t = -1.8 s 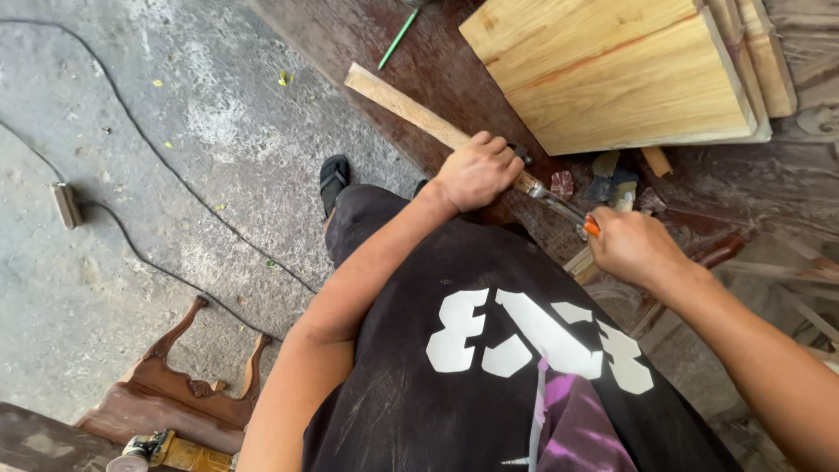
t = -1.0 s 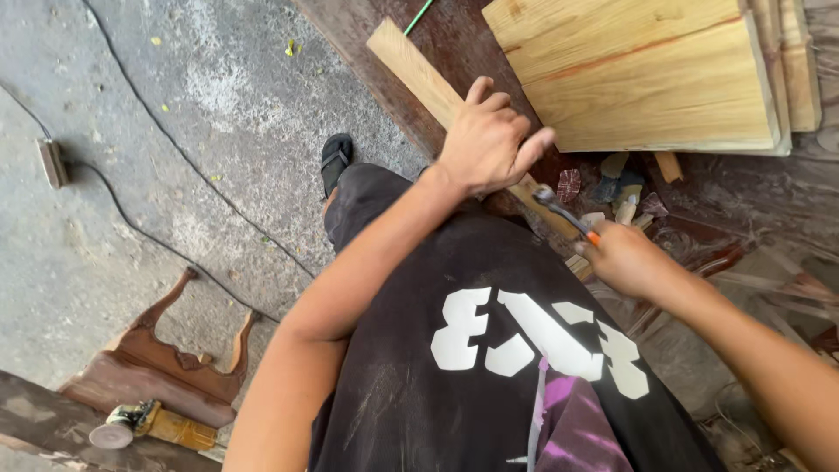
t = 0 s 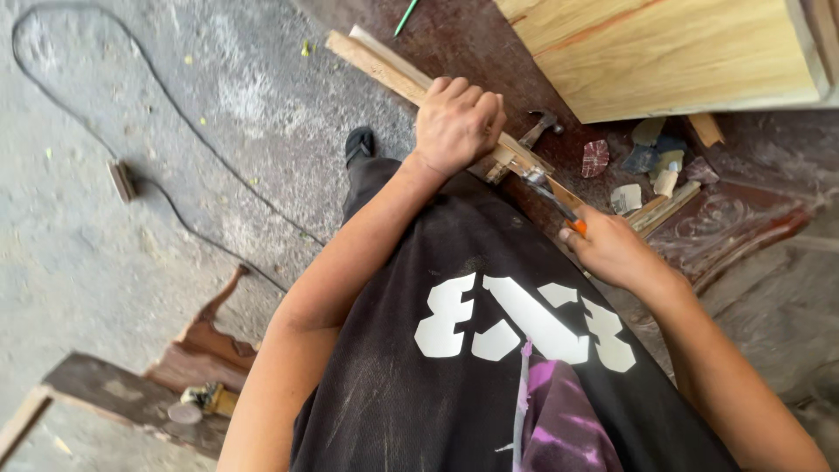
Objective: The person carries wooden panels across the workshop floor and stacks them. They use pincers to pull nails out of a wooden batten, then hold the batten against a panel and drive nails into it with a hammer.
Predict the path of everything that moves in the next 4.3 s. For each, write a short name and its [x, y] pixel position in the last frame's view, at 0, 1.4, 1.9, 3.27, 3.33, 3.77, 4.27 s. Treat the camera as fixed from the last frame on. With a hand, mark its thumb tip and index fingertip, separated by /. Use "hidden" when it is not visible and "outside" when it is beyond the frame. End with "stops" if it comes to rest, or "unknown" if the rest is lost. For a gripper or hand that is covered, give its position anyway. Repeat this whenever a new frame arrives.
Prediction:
orange-handled pincers: [556, 201] [532, 164] [571, 232] [545, 149] [544, 146] [612, 187] [482, 153]
reddish wooden panel: [505, 151] [510, 148] [511, 137] [386, 167] [391, 163] [401, 148] [386, 139]
wooden batten: [409, 69] [461, 82] [511, 102] [391, 166] [393, 164] [396, 151] [398, 148]
left hand: [503, 101]/[483, 119] [497, 135]/[514, 128] [511, 121]/[520, 115] [356, 234]/[350, 230] [356, 238]/[349, 228] [337, 213]/[334, 192] [312, 179]/[314, 156]
right hand: [566, 231]/[578, 222] [552, 203]/[561, 180] [579, 214]/[555, 227] unknown

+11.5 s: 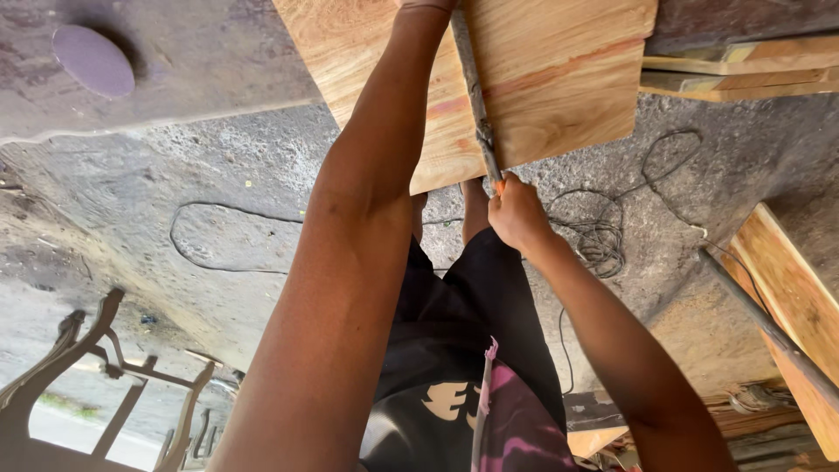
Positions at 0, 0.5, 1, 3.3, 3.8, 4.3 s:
orange-handled pincers: [490, 160] [513, 165] [518, 110] [515, 113] [507, 114] [548, 87]
wooden batten: hidden hidden [462, 48] hidden hidden [473, 32]
right hand: [492, 186]/[497, 178] [507, 193]/[512, 181] [514, 155]/[506, 138] [523, 150]/[516, 144] [512, 154]/[507, 154] [548, 137]/[539, 109]

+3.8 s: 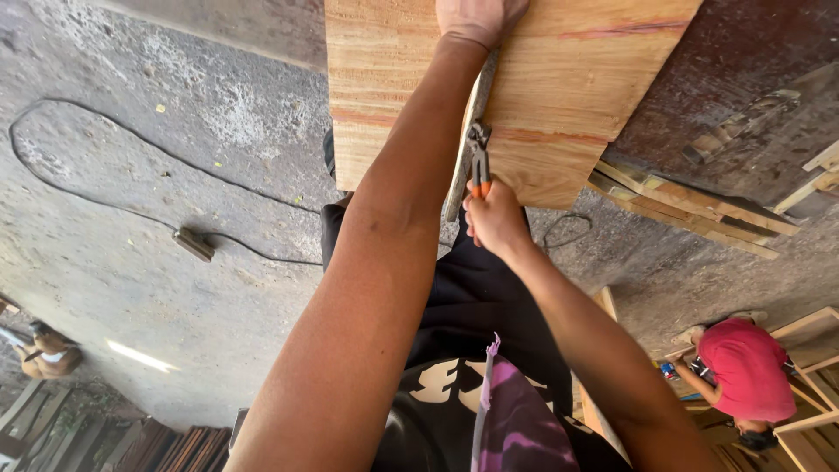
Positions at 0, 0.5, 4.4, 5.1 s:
orange-handled pincers: [478, 160] [520, 154] [527, 98] [483, 122]
reddish wooden panel: hidden [496, 68] [481, 94] [481, 94]
right hand: [471, 196]/[467, 194] [506, 194]/[506, 168] [523, 135]/[524, 100] [448, 132]/[502, 111]

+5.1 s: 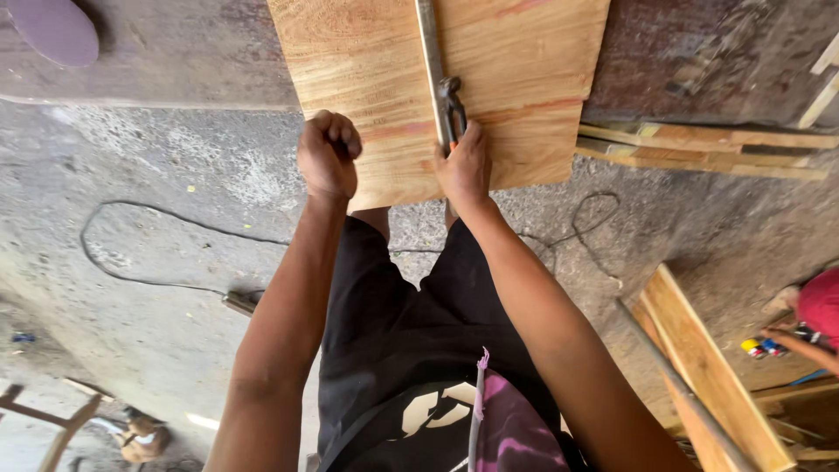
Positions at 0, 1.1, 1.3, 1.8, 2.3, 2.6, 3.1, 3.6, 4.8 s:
orange-handled pincers: [451, 115] [629, 205] [656, 218] [571, 278] [598, 320] [606, 335] [640, 373] [617, 396] [630, 370]
reddish wooden panel: [439, 85] [439, 85] [439, 85] [417, 91] [484, 86] [598, 279] [652, 259] [674, 200] [688, 173]
wooden batten: [433, 72] hidden hidden hidden hidden hidden hidden hidden outside
left hand: [322, 105]/[330, 129] [292, 172]/[299, 185] [294, 143]/[285, 164] [332, 158]/[337, 152] [406, 161]/[399, 155] [472, 355]/[442, 381] [628, 279]/[621, 272] [653, 224]/[645, 215] [820, 123]/[794, 124]
right hand: [422, 133]/[465, 99] [730, 136]/[746, 133] [631, 220]/[643, 215] [548, 292]/[559, 288] [572, 329]/[579, 324] [585, 343]/[589, 338] [620, 377]/[619, 379] [602, 406]/[599, 400] [617, 379]/[609, 374]

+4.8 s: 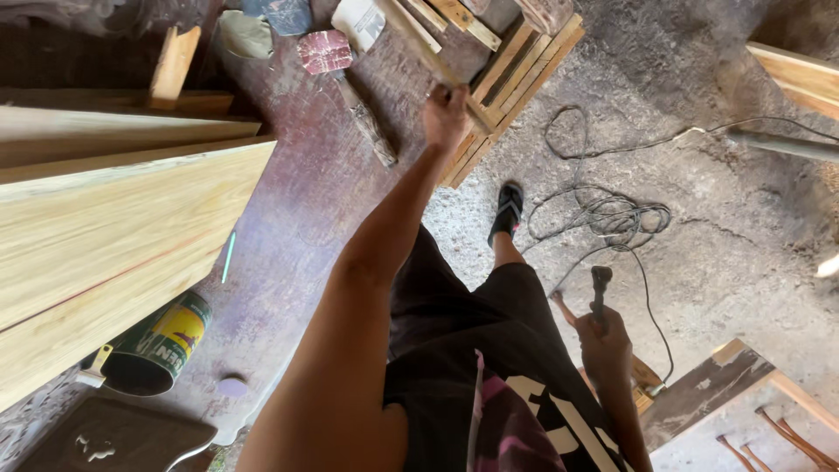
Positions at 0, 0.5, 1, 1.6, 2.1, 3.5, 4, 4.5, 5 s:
orange-handled pincers: [599, 296] [597, 297] [569, 266] [492, 217] [507, 265] [467, 313] [407, 293] [442, 292] [496, 310]
wooden batten: [430, 59] [431, 27] stops
green pencil: [228, 257] [228, 257] [228, 257] [228, 257] [228, 257] [247, 258] [163, 418] [86, 438] [86, 438]
pale yellow wooden panel: [111, 256] [111, 256] [111, 256] [111, 256] [111, 256] [111, 256] [111, 256] [171, 201] hidden
left hand: [466, 68]/[468, 73] [403, 37]/outside outside/[286, 7] [327, 261]/[344, 276] [293, 326]/[304, 332] [245, 265]/[243, 260] [176, 407]/[183, 407] [78, 305]/[40, 306] unknown
right hand: [581, 319]/[590, 311] [577, 319]/[586, 314] [555, 293]/[566, 281] [494, 237]/[497, 241] [511, 284]/[513, 283] [472, 339]/[480, 338] [423, 319]/[430, 311] [452, 319]/[459, 313] [490, 332]/[498, 325]

